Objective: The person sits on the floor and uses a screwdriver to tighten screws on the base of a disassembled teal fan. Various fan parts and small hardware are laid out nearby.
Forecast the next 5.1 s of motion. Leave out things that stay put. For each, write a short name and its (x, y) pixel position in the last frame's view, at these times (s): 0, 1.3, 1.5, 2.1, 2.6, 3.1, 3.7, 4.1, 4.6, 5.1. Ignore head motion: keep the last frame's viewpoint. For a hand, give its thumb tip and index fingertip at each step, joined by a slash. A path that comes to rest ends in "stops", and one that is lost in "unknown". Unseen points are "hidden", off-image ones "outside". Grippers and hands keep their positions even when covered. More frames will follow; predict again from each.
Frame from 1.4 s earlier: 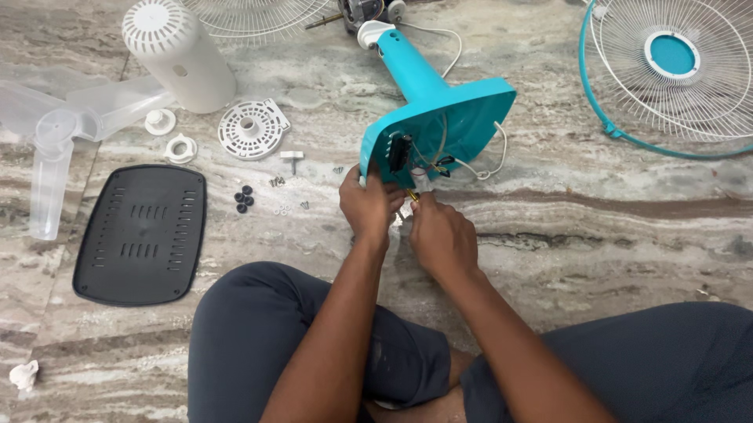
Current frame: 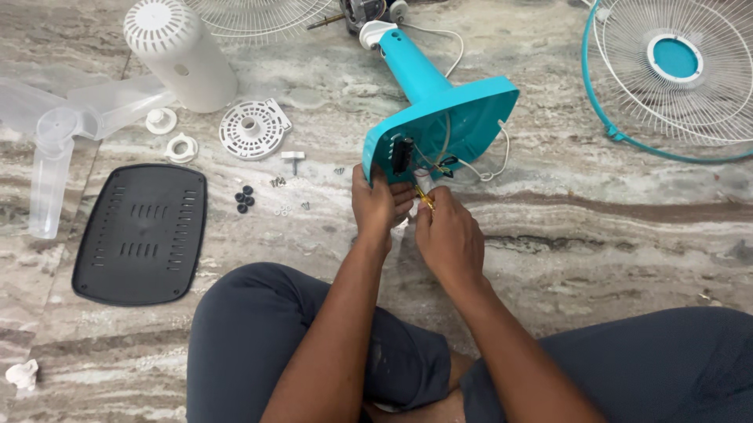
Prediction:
yellow-handled screwdriver: (424, 197) (417, 205) (419, 206) (418, 203) (415, 203) (409, 210) (411, 203) (412, 209) (415, 212) (413, 203)
right hand: (422, 203)/(430, 202) (420, 214)/(423, 208) (421, 215)/(424, 207) (422, 215)/(428, 204) (413, 204)/(415, 213) (407, 221)/(406, 224) (415, 205)/(420, 219) (416, 205)/(418, 217) (414, 217)/(418, 212) (414, 217)/(424, 221)

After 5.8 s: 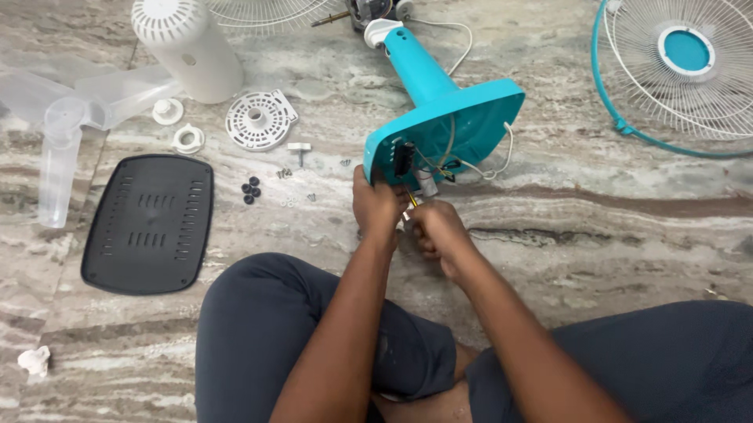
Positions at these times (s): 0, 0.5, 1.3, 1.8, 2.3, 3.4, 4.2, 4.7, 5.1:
yellow-handled screwdriver: (413, 201) (414, 197) (416, 205) (412, 210) (411, 208) (411, 205) (416, 216) (426, 215) (428, 215)
left hand: (378, 170)/(383, 169) (379, 171)/(384, 168) (372, 166)/(379, 170) (373, 167)/(380, 168) (374, 166)/(381, 168) (379, 167)/(383, 172) (375, 170)/(382, 176) (386, 198)/(348, 175) (361, 205)/(358, 189)
right hand: (413, 211)/(417, 220) (418, 204)/(425, 214) (421, 215)/(421, 209) (410, 219)/(414, 209) (409, 221)/(412, 212) (415, 213)/(413, 216) (416, 199)/(401, 211) (418, 230)/(416, 221) (422, 233)/(420, 216)

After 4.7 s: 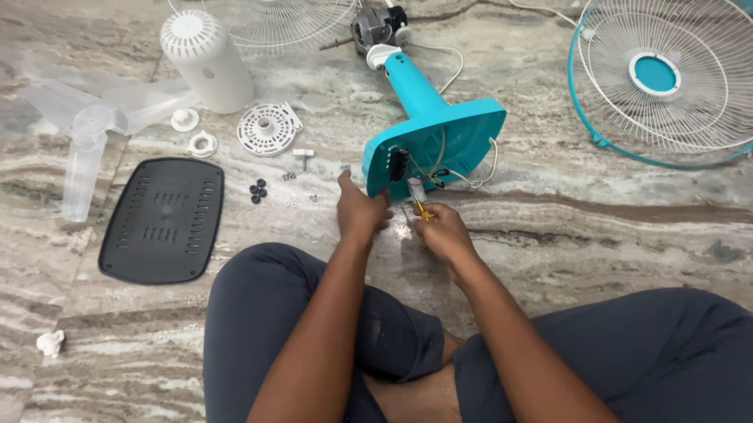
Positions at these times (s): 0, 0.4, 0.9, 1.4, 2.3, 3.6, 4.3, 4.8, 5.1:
yellow-handled screwdriver: (421, 209) (424, 209) (421, 210) (410, 209) (407, 209) (406, 211) (399, 211) stops
left hand: (385, 193)/(351, 171) (362, 198)/(359, 184) (318, 194)/(316, 184) (309, 188)/(315, 184) (308, 180)/(304, 174) (320, 188)/(316, 183) (344, 163)/(341, 154) (349, 160)/(348, 157) (345, 159)/(346, 160)
right hand: (414, 222)/(412, 215) (418, 226)/(416, 210) (412, 222)/(414, 209) (403, 220)/(406, 207) (401, 221)/(403, 209) (399, 221)/(401, 211) (394, 222)/(397, 212) stops

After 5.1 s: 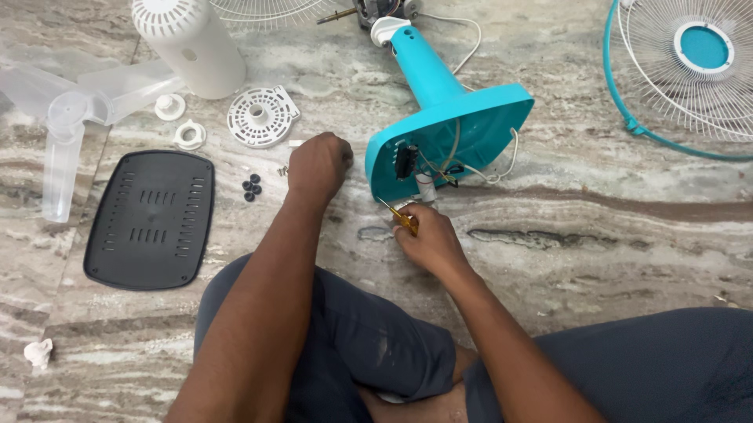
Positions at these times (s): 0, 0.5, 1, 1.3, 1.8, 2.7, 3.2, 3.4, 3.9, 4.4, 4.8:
yellow-handled screwdriver: (402, 219) (401, 219) (402, 218) (401, 216) (402, 208) (419, 214) (427, 216) (427, 216) (427, 215) stops
left hand: (345, 159)/(347, 160) (345, 161)/(347, 160) (334, 151)/(337, 147) (338, 155)/(339, 150) (350, 170)/(366, 143) (381, 189)/(384, 167) (380, 189)/(384, 165) (380, 188)/(384, 163) (381, 187)/(384, 158) (383, 189)/(386, 163) (383, 189)/(385, 167)
right hand: (397, 228)/(399, 217) (396, 228)/(399, 216) (397, 228)/(399, 218) (396, 227)/(400, 215) (404, 221)/(395, 225) (419, 229)/(411, 226) (421, 221)/(425, 212) (421, 223)/(424, 214) (421, 222)/(423, 213) (421, 217)/(409, 218) (422, 214)/(423, 210)

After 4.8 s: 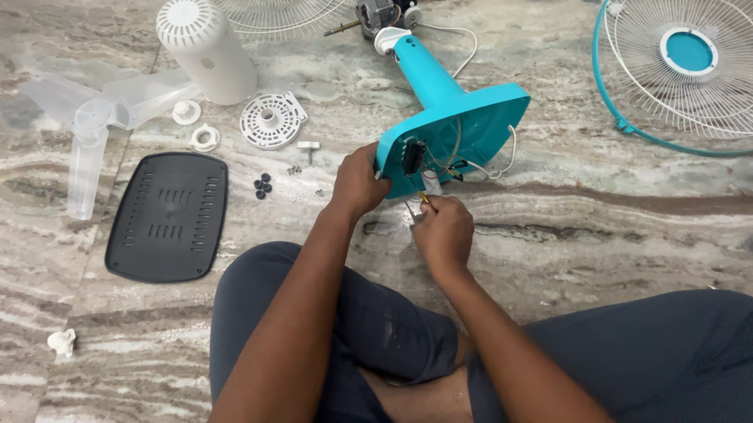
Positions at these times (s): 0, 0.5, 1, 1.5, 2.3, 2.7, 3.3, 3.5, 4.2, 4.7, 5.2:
left hand: (387, 181)/(389, 160) (385, 177)/(389, 151) (386, 178)/(388, 155) (385, 177)/(389, 150) (385, 182)/(390, 149) (385, 183)/(390, 149) (385, 183)/(391, 156) (386, 184)/(391, 156) (396, 179)/(389, 157) (395, 166)/(388, 149) (395, 165)/(392, 159)
right hand: (424, 204)/(425, 200) (421, 210)/(416, 210) (426, 211)/(425, 212) (433, 190)/(423, 197) (424, 204)/(413, 212) (425, 202)/(415, 211) (427, 202)/(418, 209) (423, 197)/(413, 212) (430, 207)/(415, 204) stops

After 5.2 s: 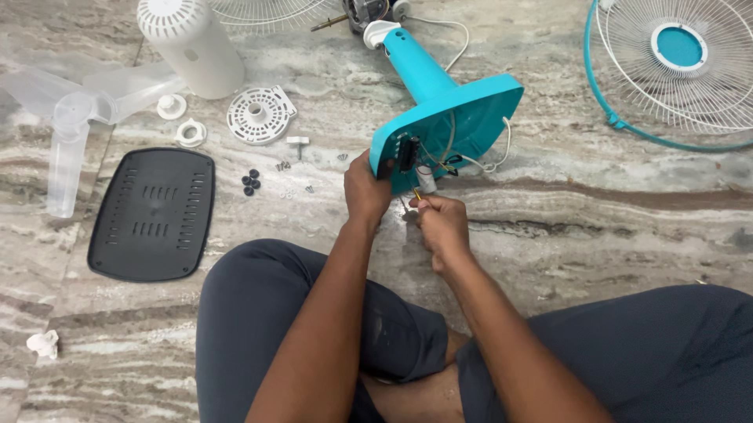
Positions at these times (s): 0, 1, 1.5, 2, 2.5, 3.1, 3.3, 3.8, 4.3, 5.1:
right hand: (419, 201)/(409, 203) (422, 197)/(413, 200) (419, 203)/(419, 193) (418, 197)/(410, 202) (419, 200)/(422, 202) (423, 199)/(424, 192) (428, 201)/(426, 192) (419, 194)/(410, 197) (419, 194)/(421, 200) (429, 200)/(425, 187)

